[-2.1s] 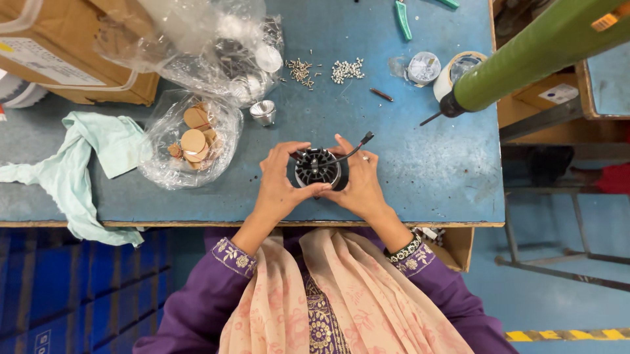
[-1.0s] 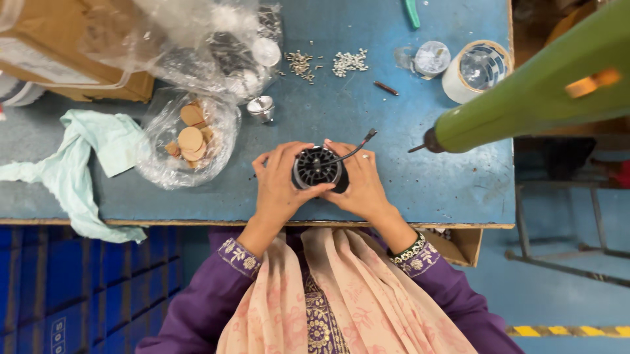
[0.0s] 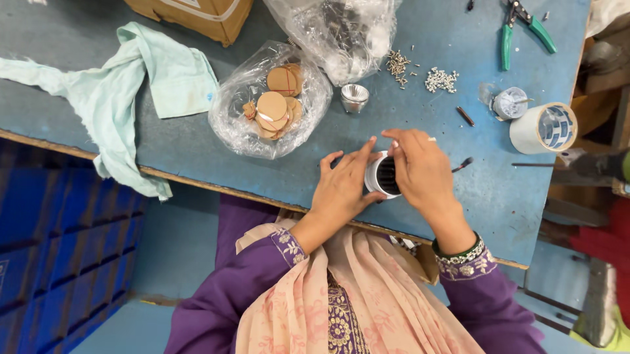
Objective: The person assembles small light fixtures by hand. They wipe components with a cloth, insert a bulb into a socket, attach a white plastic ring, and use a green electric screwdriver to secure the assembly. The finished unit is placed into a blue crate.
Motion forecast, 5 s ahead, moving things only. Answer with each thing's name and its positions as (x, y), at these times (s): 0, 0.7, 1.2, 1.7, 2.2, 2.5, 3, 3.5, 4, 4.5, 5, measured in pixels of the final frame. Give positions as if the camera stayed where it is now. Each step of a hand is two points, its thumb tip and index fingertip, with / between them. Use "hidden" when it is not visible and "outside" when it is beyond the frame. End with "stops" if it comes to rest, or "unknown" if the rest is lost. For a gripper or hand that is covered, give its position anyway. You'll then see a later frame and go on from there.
light fixture with black heat sink and white ring: (384, 175) (380, 177) (396, 178) stops
green electric screwdriver: (605, 166) (605, 166) (605, 166) outside (613, 227) (577, 200) (564, 196) (561, 179) (536, 153) (536, 158) (529, 150)
small metal screw: hidden hidden hidden hidden hidden (372, 177) (380, 181) (378, 168) (385, 163) hidden hidden
left hand: (384, 200)/(372, 139) (381, 206)/(371, 149) (371, 126)/(374, 108) (380, 76)/(384, 72) (381, 118)/(383, 112) (366, 179)/(367, 164) (371, 179)/(369, 154) (373, 164)/(371, 137) (378, 163)/(369, 135) (375, 182)/(368, 144) (395, 197)/(384, 138)
right hand: (396, 142)/(386, 132) (390, 151)/(379, 141) (569, 263)/outside outside outside outside outside/(604, 199) outside/(603, 131) outside/(551, 111) outside/(539, 110) outside/(548, 109)

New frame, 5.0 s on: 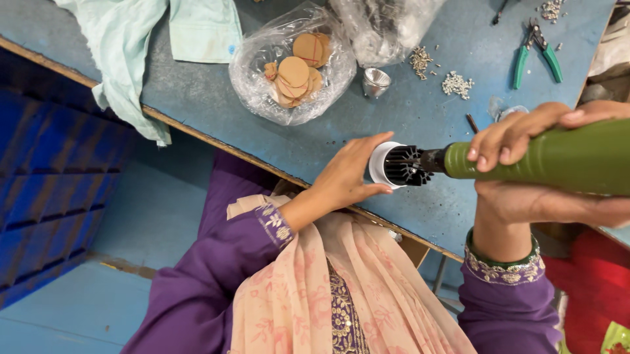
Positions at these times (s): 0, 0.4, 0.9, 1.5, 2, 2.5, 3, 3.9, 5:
green electric screwdriver: (537, 157) (529, 154) (533, 157) (529, 154) (525, 145) (535, 160) (599, 232) (602, 243) (590, 232)
left hand: (390, 192)/(391, 132) (406, 190)/(417, 143) (403, 188)/(415, 142) (403, 189)/(415, 144) (403, 190)/(415, 144) (398, 189)/(411, 142) (399, 102)/(404, 82) (414, 134)/(418, 131) (407, 182)/(415, 165)
right hand: outside/(557, 124) outside/(561, 122) outside/(561, 119) (614, 217)/(541, 122) (618, 196)/(533, 119) outside/(559, 144) outside outside outside/(629, 248)

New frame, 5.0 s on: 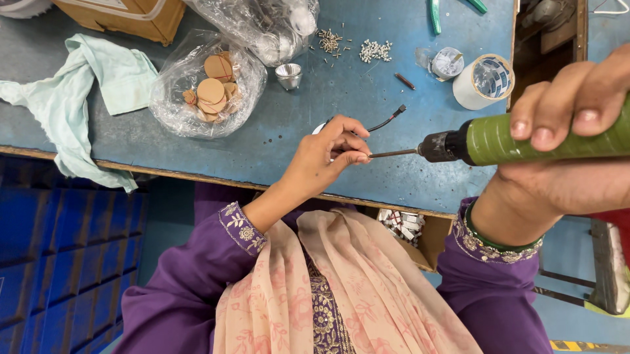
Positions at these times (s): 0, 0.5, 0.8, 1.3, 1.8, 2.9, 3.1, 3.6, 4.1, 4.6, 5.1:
light fixture with black heat sink and white ring: (323, 132) (323, 132) (323, 132) (323, 132) (323, 132) (323, 146) (317, 149) (313, 149) (298, 160) (291, 165) (306, 154)
green electric screwdriver: (537, 136) (536, 55) (518, 56) (526, 90) (532, 88) (515, 96) (503, 96) (480, 98) (347, 65) (324, 54) (347, 41)
small metal screw: (368, 156) (371, 100) (363, 123) hidden hidden hidden hidden hidden hidden hidden hidden
left hand: (362, 153)/(362, 134) (369, 102)/(370, 64) (362, 119)/(372, 86) (328, 124)/(349, 108) (339, 125)/(345, 118) (308, 181)/(330, 126) (307, 175)/(323, 129) (307, 173)/(322, 130) (307, 175)/(303, 150) (305, 174)/(308, 133) (314, 169)/(304, 138)
right hand: outside/(589, 139) outside/(550, 32) (623, 96)/(501, 41) (584, 139)/(457, 69) (548, 130)/(436, 66) (515, 142)/(415, 83) (498, 145)/(402, 86) (483, 146)/(388, 88) (386, 136)/(357, 104) (386, 129)/(330, 66) (393, 113)/(325, 83)

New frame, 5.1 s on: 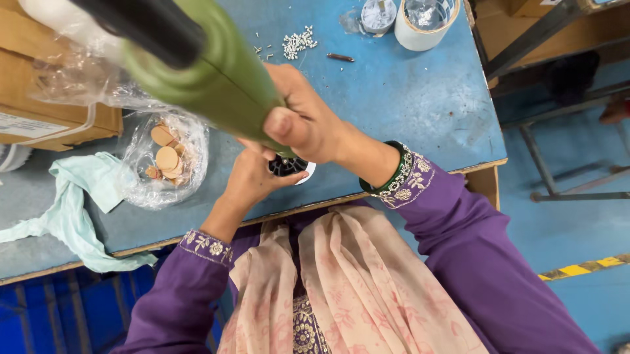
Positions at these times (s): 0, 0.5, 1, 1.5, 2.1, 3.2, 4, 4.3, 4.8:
light fixture with black heat sink and white ring: (290, 167) (292, 155) (309, 146) (322, 139) (329, 136) (328, 142) (319, 140) (319, 139) (312, 145)
green electric screwdriver: (217, 79) (273, 63) (520, 55) (438, 86) (432, 87) (392, 79) (508, 50) (508, 45) (487, 39)
left hand: (305, 176)/(284, 152) (300, 174)/(291, 127) (305, 147)/(283, 105) (319, 122)/(326, 118) (328, 120)/(334, 115) (329, 127)/(336, 119) (335, 159)/(306, 112) (338, 158)/(308, 115) (331, 162)/(291, 115)
right hand: (286, 129)/(235, 116) (320, 101)/(254, 83) outside/(496, 44) (533, 117)/(398, 82) (523, 122)/(399, 72) (425, 117)/(370, 70) outside (523, 84)/(474, 39) (490, 85)/(447, 51)

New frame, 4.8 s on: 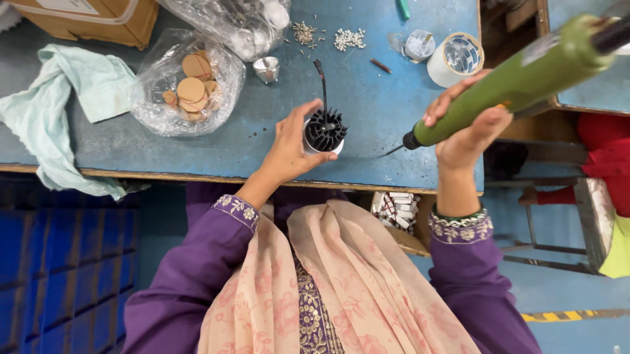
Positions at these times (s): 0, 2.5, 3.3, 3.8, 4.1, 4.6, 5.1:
light fixture with black heat sink and white ring: (324, 133) (303, 131) (303, 131) (303, 131) (303, 131) (303, 131) (332, 127)
green electric screwdriver: (507, 87) hidden hidden hidden hidden (490, 131) (544, 157)
left hand: (334, 155)/(313, 100) (314, 166)/(321, 160) unknown

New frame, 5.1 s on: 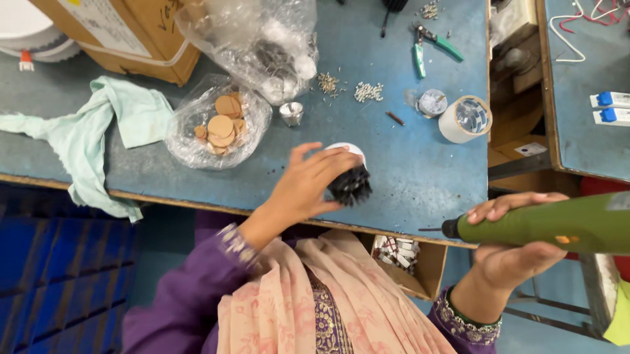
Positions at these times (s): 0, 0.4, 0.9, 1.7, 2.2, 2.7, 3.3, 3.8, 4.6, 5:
light fixture with black heat sink and white ring: (346, 177) (286, 132) (264, 151) (248, 180) (252, 182) (257, 179) (261, 175) (288, 184) (283, 209) (241, 205)
green electric screwdriver: (546, 224) (518, 182) (494, 165) (511, 135) (487, 111) (480, 122) (488, 131) (471, 148) (493, 117) (506, 99)
left hand: (344, 204)/(351, 155) (296, 142)/(275, 106) (279, 164)/(251, 124) (291, 207)/(258, 154) (249, 187)/(262, 156) (231, 176)/(271, 156) (244, 180)/(285, 165) (263, 174)/(300, 162) (288, 231)/(273, 181) (271, 208)/(251, 160)
right hand: (554, 253)/(534, 202) (532, 208)/(505, 166) (579, 190)/(531, 138) (591, 184)/(539, 133) (557, 129)/(514, 90) (546, 133)/(505, 99) (545, 143)/(510, 113) (431, 188)/(488, 128) (307, 221)/(326, 162) (271, 217)/(287, 163)

